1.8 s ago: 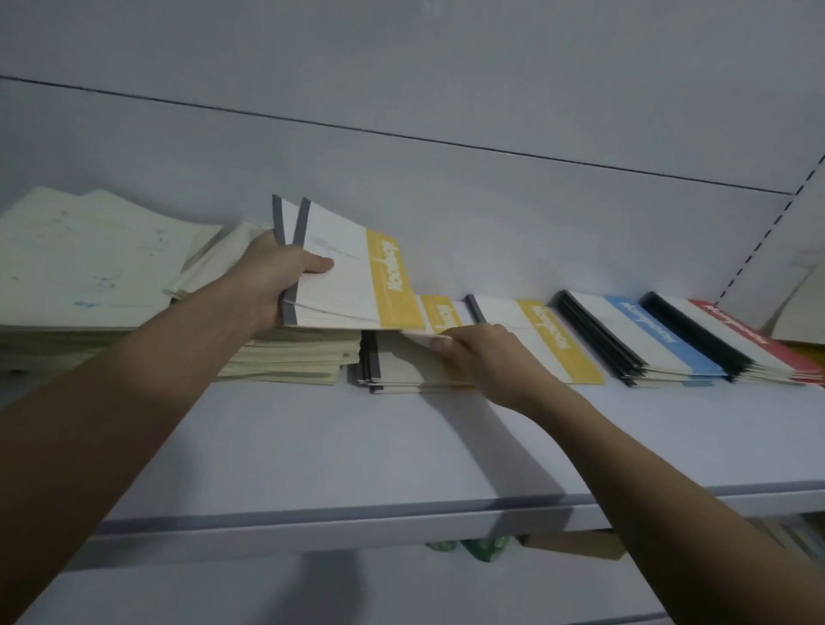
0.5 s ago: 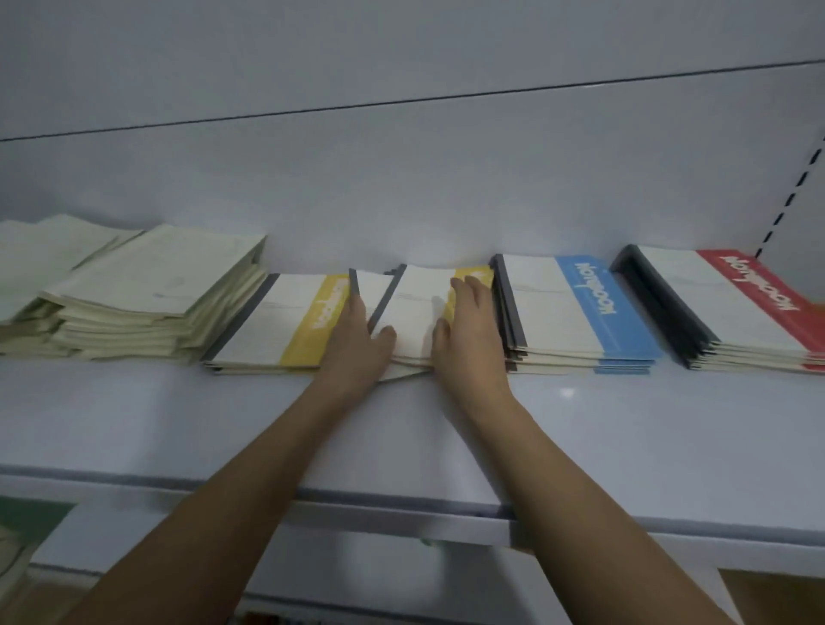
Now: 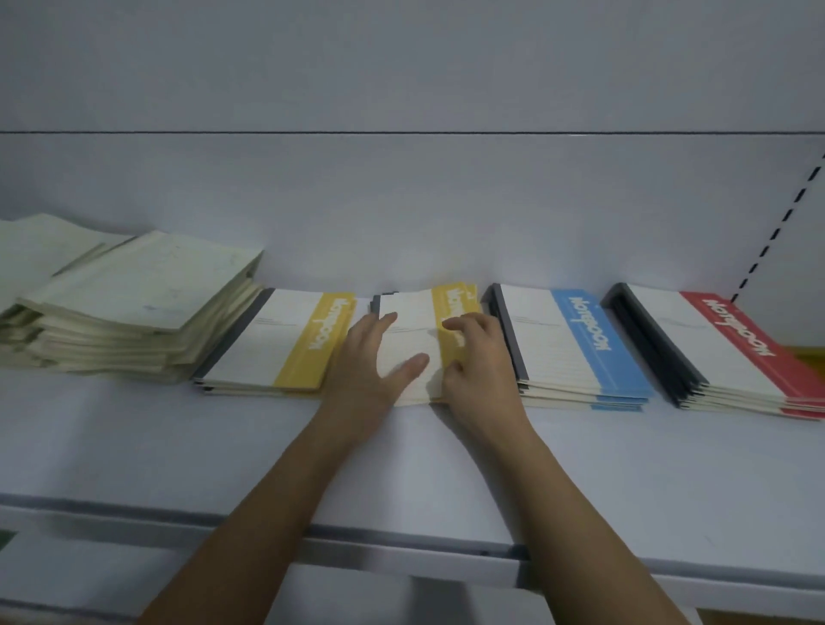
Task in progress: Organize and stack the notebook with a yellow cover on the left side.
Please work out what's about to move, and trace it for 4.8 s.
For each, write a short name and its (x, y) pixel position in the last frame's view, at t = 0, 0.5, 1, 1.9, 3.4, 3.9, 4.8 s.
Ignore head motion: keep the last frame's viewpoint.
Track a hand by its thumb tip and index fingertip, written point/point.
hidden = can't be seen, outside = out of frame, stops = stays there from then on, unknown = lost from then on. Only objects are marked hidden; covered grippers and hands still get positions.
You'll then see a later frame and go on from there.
yellow-striped notebooks: (423, 340) (412, 337) (414, 331) (305, 356) stops
yellow-striped notebooks: (284, 339) (284, 339) (284, 339) (284, 339) (157, 275) (151, 309) (172, 269)
left hand: (423, 358)/(395, 320) (416, 392)/(404, 324) (418, 393)/(401, 316) (183, 281)/(198, 265) (112, 279)/(129, 254) (113, 268)/(148, 276) (128, 249)/(150, 236)
right hand: (463, 371)/(444, 327) (440, 363)/(446, 346) (444, 377)/(443, 346) (190, 386)/(254, 335) (241, 393)/(270, 373) (113, 362)/(143, 346) (189, 280)/(212, 281)

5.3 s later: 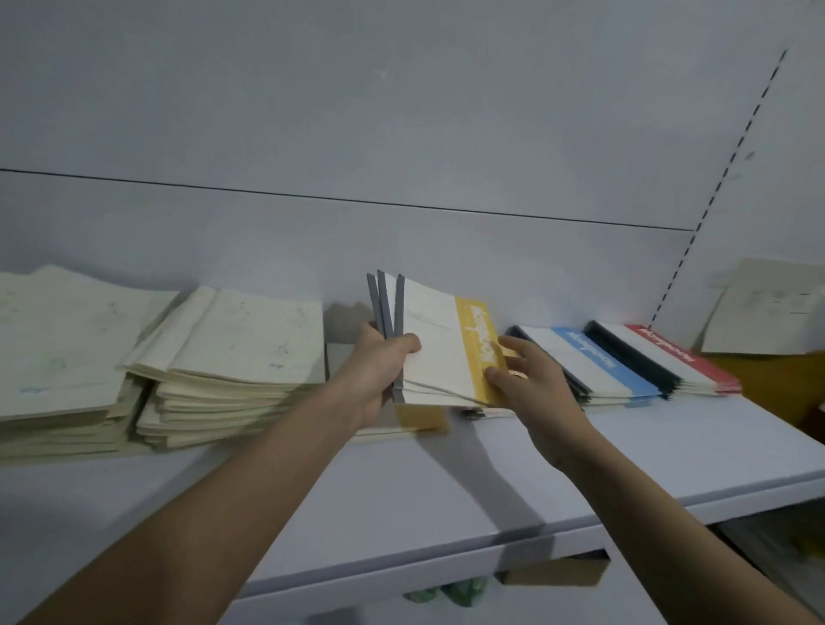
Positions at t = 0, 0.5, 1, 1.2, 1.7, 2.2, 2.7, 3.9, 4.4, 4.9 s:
yellow-striped notebooks: (442, 344) (495, 367) (501, 364) (500, 362) (508, 373) stops
yellow-striped notebooks: (410, 417) (410, 417) (410, 417) (410, 417) (410, 417) (386, 391) (375, 319) (292, 351) (311, 335) (276, 323)
left hand: (416, 343)/(400, 329) (492, 376)/(467, 369) (496, 379)/(481, 365) (486, 380)/(472, 358) (414, 381)/(403, 364) (312, 424)/(329, 417) (377, 308)/(400, 326) (292, 313)/(301, 319) (290, 351)/(288, 313) (241, 343)/(240, 305)
right hand: (489, 368)/(493, 339) (508, 372)/(516, 374) (499, 372)/(504, 362) (500, 371)/(505, 361) (444, 384)/(431, 364) (381, 434)/(382, 437) (393, 374)/(368, 346) (358, 343)/(344, 333) (426, 325)/(396, 327) (397, 426)/(404, 439)

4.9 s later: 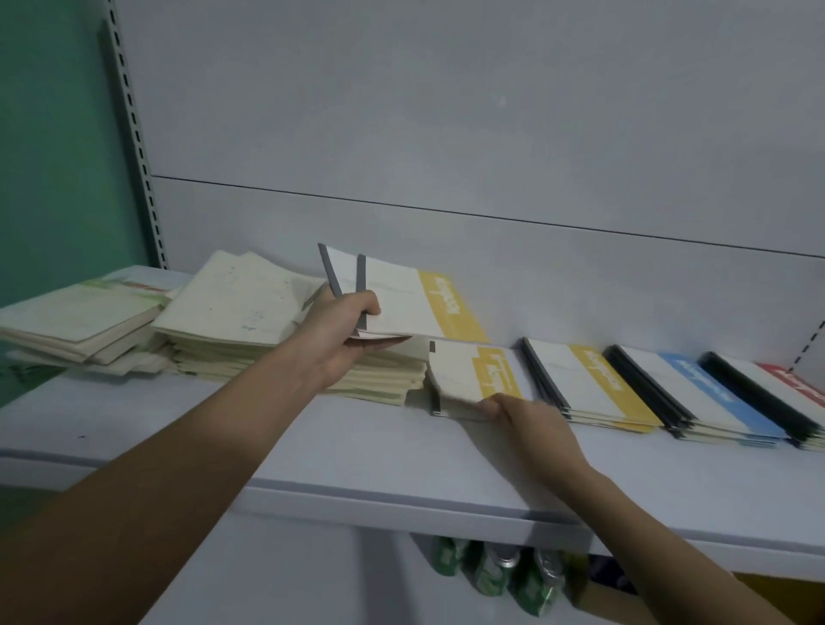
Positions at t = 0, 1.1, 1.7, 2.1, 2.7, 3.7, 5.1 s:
yellow-striped notebooks: (406, 300) (596, 362) (598, 381) (600, 379) (605, 388) stops
yellow-striped notebooks: hidden (460, 383) (460, 383) (460, 383) (460, 383) (486, 351) (495, 307)
left hand: (380, 312)/(380, 286) (579, 360)/(570, 345) (570, 376)/(573, 366) (572, 373)/(557, 354) (477, 355)/(490, 349) (465, 324)/(493, 368) (493, 266)/(495, 288)
right hand: (489, 403)/(493, 418) (617, 360)/(610, 342) (611, 382)/(603, 380) (607, 380)/(602, 365) (537, 374)/(526, 353) (516, 342)/(515, 348) (545, 295)/(545, 296)

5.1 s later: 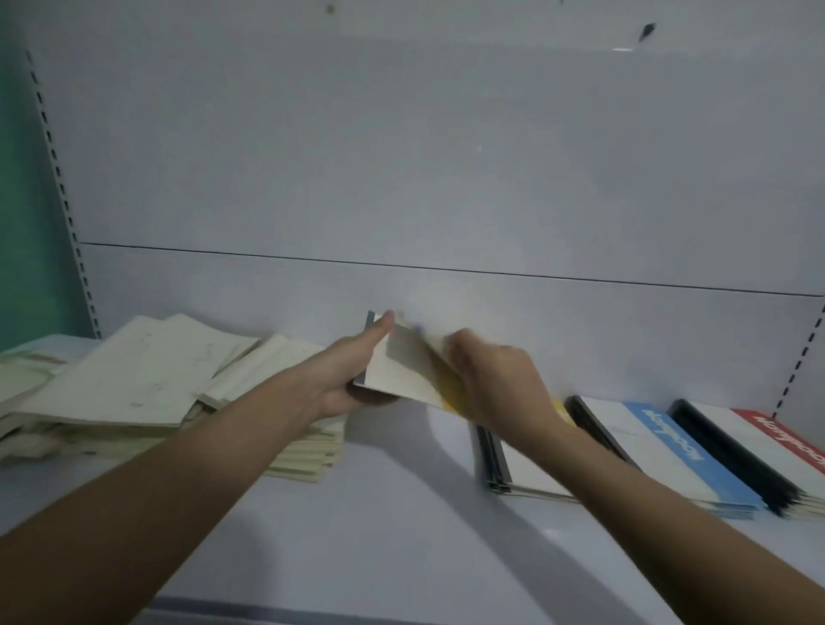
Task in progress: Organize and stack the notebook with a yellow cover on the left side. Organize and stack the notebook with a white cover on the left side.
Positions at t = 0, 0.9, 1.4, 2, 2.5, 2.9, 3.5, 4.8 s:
yellow-striped notebooks: (415, 367) (549, 439) stops
cream-white notebooks: (268, 369) (268, 369) (268, 369) (268, 369) (282, 357) (205, 342) (188, 320) (158, 400)
left hand: (402, 325)/(408, 348) (542, 503)/(515, 441) (524, 478)/(507, 442) (193, 401)/(212, 384) (177, 342)/(197, 358) (154, 353)/(181, 336) (155, 324)/(168, 320) (123, 385)/(150, 372)
right hand: (456, 356)/(455, 357) (560, 471)/(556, 464) (556, 465)/(559, 457) (256, 417)/(282, 390) (256, 370)/(273, 396) (185, 404)/(223, 346) (324, 341)/(315, 378) (319, 370)/(303, 382)

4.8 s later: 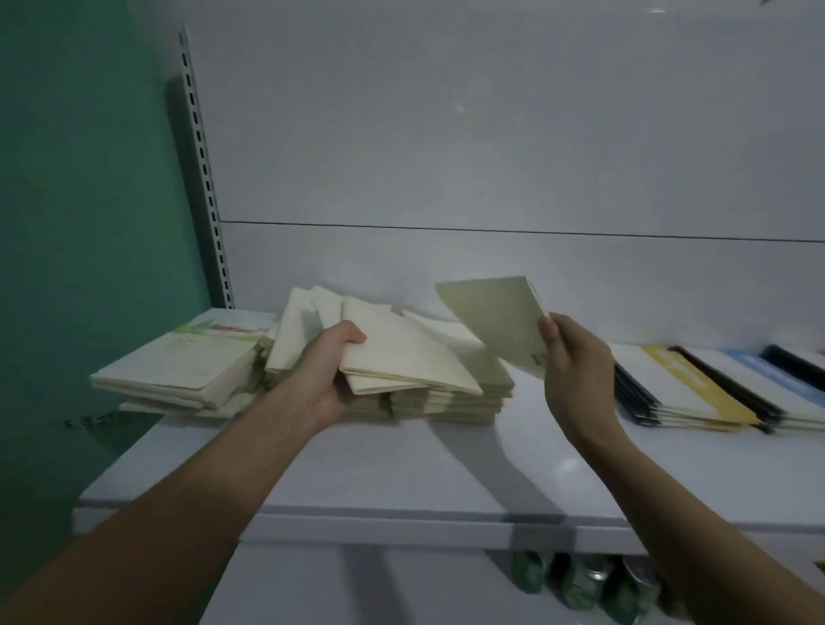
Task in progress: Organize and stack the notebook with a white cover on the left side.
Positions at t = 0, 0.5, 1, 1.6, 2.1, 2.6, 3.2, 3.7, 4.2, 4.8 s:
cream-white notebooks: (402, 350) (565, 385) (591, 390) (595, 366) (582, 352) (564, 359) stops
cream-white notebooks: hidden (439, 349) (439, 349) (439, 349) (439, 349) (439, 349) (459, 296) (384, 296) (362, 314) (390, 321)
left hand: (369, 340)/(378, 330) (526, 384)/(532, 376) (563, 402)/(514, 397) (552, 372)/(514, 349) (562, 361)/(532, 338) (423, 298)/(422, 287) (447, 249)/(456, 306) (369, 291)/(363, 273) (341, 307)/(342, 283) (360, 304)/(359, 284)
right hand: (549, 318)/(527, 330) (603, 402)/(594, 381) (606, 402)/(608, 399) (577, 385)/(582, 378) (571, 391)/(574, 387) (427, 360)/(435, 321) (473, 302)/(446, 295) (428, 386)/(441, 330) (494, 327)/(498, 352) (454, 345)/(450, 339)

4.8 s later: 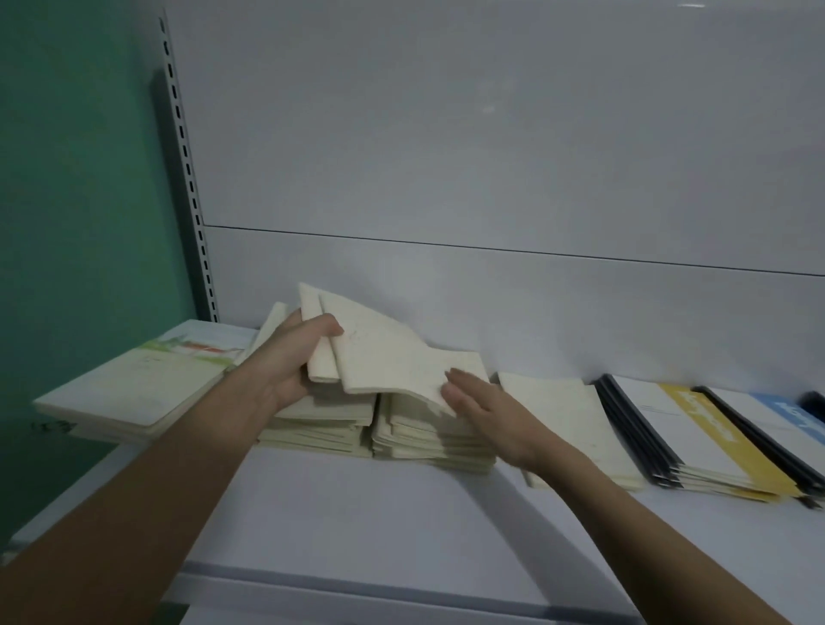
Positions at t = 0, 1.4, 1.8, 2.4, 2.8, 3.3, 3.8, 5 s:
cream-white notebooks: (376, 350) (575, 399) (568, 417) stops
cream-white notebooks: hidden (430, 392) (430, 392) (430, 392) (430, 392) (442, 409) (438, 357) (394, 365)
left hand: (341, 332)/(343, 308) (557, 395)/(548, 380) (564, 408)/(525, 398) (565, 384)/(551, 348) (435, 344)/(417, 326) (397, 350)/(398, 342) (436, 308)/(463, 351) (392, 323)/(407, 352)
right hand: (444, 387)/(443, 374) (612, 409)/(610, 401) (590, 427)/(599, 409) (597, 404)/(589, 388) (461, 419)/(462, 376) (439, 480)/(437, 409) (439, 383)/(423, 342) (396, 392)/(387, 353)

